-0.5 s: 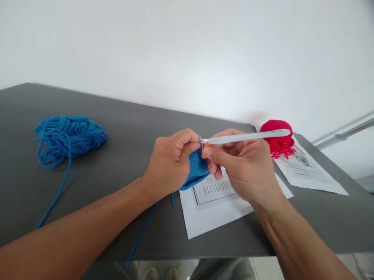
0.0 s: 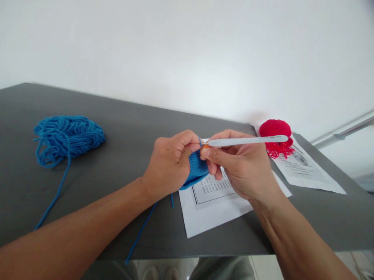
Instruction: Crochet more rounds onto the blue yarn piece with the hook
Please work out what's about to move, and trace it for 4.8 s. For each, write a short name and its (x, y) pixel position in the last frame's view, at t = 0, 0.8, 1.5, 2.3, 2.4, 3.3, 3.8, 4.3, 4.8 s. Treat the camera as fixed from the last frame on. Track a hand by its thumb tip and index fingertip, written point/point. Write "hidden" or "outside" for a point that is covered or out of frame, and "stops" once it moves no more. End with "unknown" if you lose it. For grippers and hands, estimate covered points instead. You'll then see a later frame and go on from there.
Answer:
crochet hook with pale grey handle: (240, 141) (241, 145) (244, 151) (249, 151) (250, 150) (253, 149) (253, 144) (253, 168) (255, 170)
orange stitch marker: (206, 146) (206, 147) (206, 144) (213, 142) (213, 142) (208, 144) (207, 150) (210, 147) (212, 145)
left hand: (194, 143)/(199, 156) (194, 145)/(199, 159) (197, 140)/(200, 155) (197, 138)/(201, 154) (197, 137)/(202, 153) (196, 141)/(199, 153) (199, 148)/(201, 156) (199, 144)/(202, 156) (187, 148)/(205, 159)
right hand: (195, 153)/(208, 148) (194, 153)/(207, 149) (199, 149)/(211, 146) (205, 142)/(217, 144) (206, 141)/(217, 143) (206, 144)/(214, 147) (207, 151)/(215, 151) (210, 141)/(217, 150) (211, 142)/(218, 150)

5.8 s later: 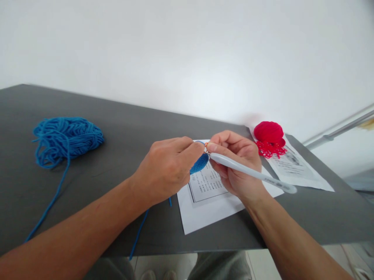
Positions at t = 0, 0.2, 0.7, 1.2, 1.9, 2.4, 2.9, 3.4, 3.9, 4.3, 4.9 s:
blue crocheted piece: (199, 163) (197, 163) (195, 163) (194, 171) (192, 175) (193, 179) (194, 179) (193, 176) (192, 173) (188, 167) (184, 164)
crochet hook with pale grey handle: (244, 170) (245, 165) (240, 149) (231, 141) (233, 139) (240, 140) (250, 141) (257, 145) (257, 162) (232, 167) (223, 170)
orange stitch marker: (206, 145) (206, 144) (204, 142) (203, 140) (202, 142) (207, 147) (208, 148) (205, 145) (203, 144) (195, 136) (192, 132)
left hand: (181, 150)/(196, 162) (183, 148)/(202, 156) (192, 144)/(198, 157) (205, 149)/(211, 151) (208, 155)/(208, 131) (209, 165)/(214, 137) (209, 163)/(213, 138) (207, 159)/(212, 138) (204, 153)/(208, 137) (200, 146)/(198, 131) (194, 136)/(198, 134)
right hand: (206, 142)/(213, 150) (206, 141)/(213, 149) (206, 151)/(212, 132) (222, 130)/(214, 136) (222, 127)/(218, 139) (235, 126)/(224, 142) (235, 129)/(229, 143) (235, 139)/(228, 147) (216, 154)/(215, 151) (201, 157)/(196, 151) (200, 163)/(196, 151)

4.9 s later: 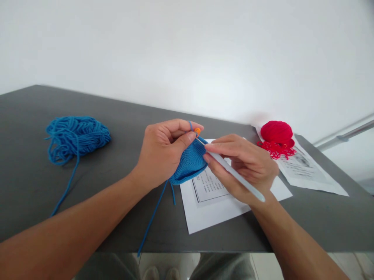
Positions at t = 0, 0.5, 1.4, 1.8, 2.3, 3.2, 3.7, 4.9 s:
blue crocheted piece: (189, 163) (190, 166) (193, 172) (194, 171) (194, 169) (192, 158) stops
crochet hook with pale grey handle: (230, 169) (243, 161) (214, 190) (208, 191) (217, 190) (236, 147) (229, 151) (233, 145)
orange stitch marker: (198, 131) (201, 137) (207, 145) (210, 149) (210, 148) hidden hidden (206, 133)
left hand: (199, 135)/(204, 132) (203, 142)/(209, 139) (208, 151)/(217, 150) (207, 149)/(208, 150) (208, 148)/(209, 149) (203, 135)/(198, 130) (207, 139)/(202, 118) (214, 138)/(208, 130)
right hand: (206, 162)/(202, 150) (225, 144)/(210, 142) (209, 152)/(216, 160) (209, 148)/(221, 157) (208, 145)/(220, 156) (222, 137)/(218, 133) (211, 143)/(212, 133) (217, 143)/(224, 130)

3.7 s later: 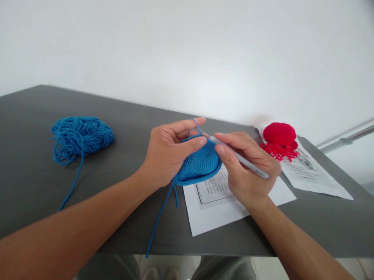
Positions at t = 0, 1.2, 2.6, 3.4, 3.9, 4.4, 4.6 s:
left hand: (211, 141)/(206, 120) (219, 141)/(212, 132) unknown
right hand: (215, 146)/(216, 135) (221, 146)/(230, 133) unknown

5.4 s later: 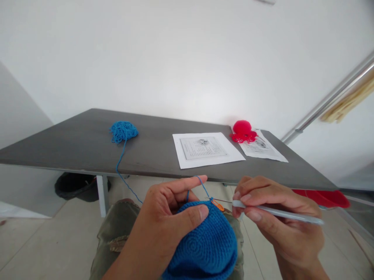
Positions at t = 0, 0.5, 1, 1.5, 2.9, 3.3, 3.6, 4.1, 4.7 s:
blue crocheted piece: (205, 243) (207, 247) (208, 245) (206, 226) (188, 225) (178, 219) (179, 208) (179, 186) (178, 195)
crochet hook with pale grey handle: (266, 210) (275, 219) (284, 225) (289, 238) (221, 232) (226, 227) (229, 224) (220, 206) (244, 187)
orange stitch marker: (219, 206) (219, 210) (219, 209) (216, 203) (209, 198) (200, 190) (196, 183) (191, 168) (197, 178)
left hand: (217, 204)/(209, 179) (213, 205)/(208, 180) (211, 203)/(207, 177) (206, 199)/(206, 177) (209, 190)/(201, 169) (202, 187)/(195, 163) (199, 178)/(193, 155) (190, 164)/(191, 147) (194, 174)/(198, 158)
right hand: (245, 211)/(246, 205) (245, 217)/(245, 214) (249, 220)/(251, 222) (245, 222)/(249, 225) (211, 217)/(206, 211) (211, 210)/(204, 208) (212, 205)/(201, 201) (212, 195)/(197, 188) (227, 184)/(224, 178)

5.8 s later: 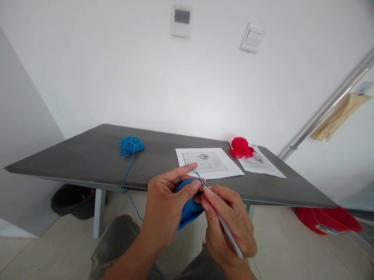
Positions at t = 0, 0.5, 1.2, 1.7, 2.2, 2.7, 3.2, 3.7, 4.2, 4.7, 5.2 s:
blue crocheted piece: (190, 206) (180, 196) (173, 201) (171, 214) (163, 214) (154, 220) (149, 222) (146, 233) (161, 259) hidden hidden
crochet hook with pale grey handle: (219, 215) (210, 196) (210, 197) (223, 200) (224, 201) (224, 209) (220, 210) (231, 224) (225, 223) hidden hidden
orange stitch marker: (203, 186) (192, 177) (189, 183) (190, 188) (185, 190) (179, 199) (175, 199) (175, 210) (189, 222) hidden hidden
left hand: (206, 180)/(199, 165) (198, 176)/(190, 158) (193, 177)/(190, 164) (193, 187)/(191, 172) (188, 190)/(189, 175) (181, 201)/(186, 186) (178, 200)/(182, 188) (177, 211)/(180, 198) (198, 228)/(192, 206) unknown
right hand: (207, 202)/(205, 192) (202, 189)/(196, 176) (203, 198)/(199, 186) (218, 204)/(213, 193) (218, 204)/(209, 195) (217, 214)/(201, 207) (213, 214)/(198, 204) (223, 226)/(204, 219) (234, 220)/(212, 208) unknown

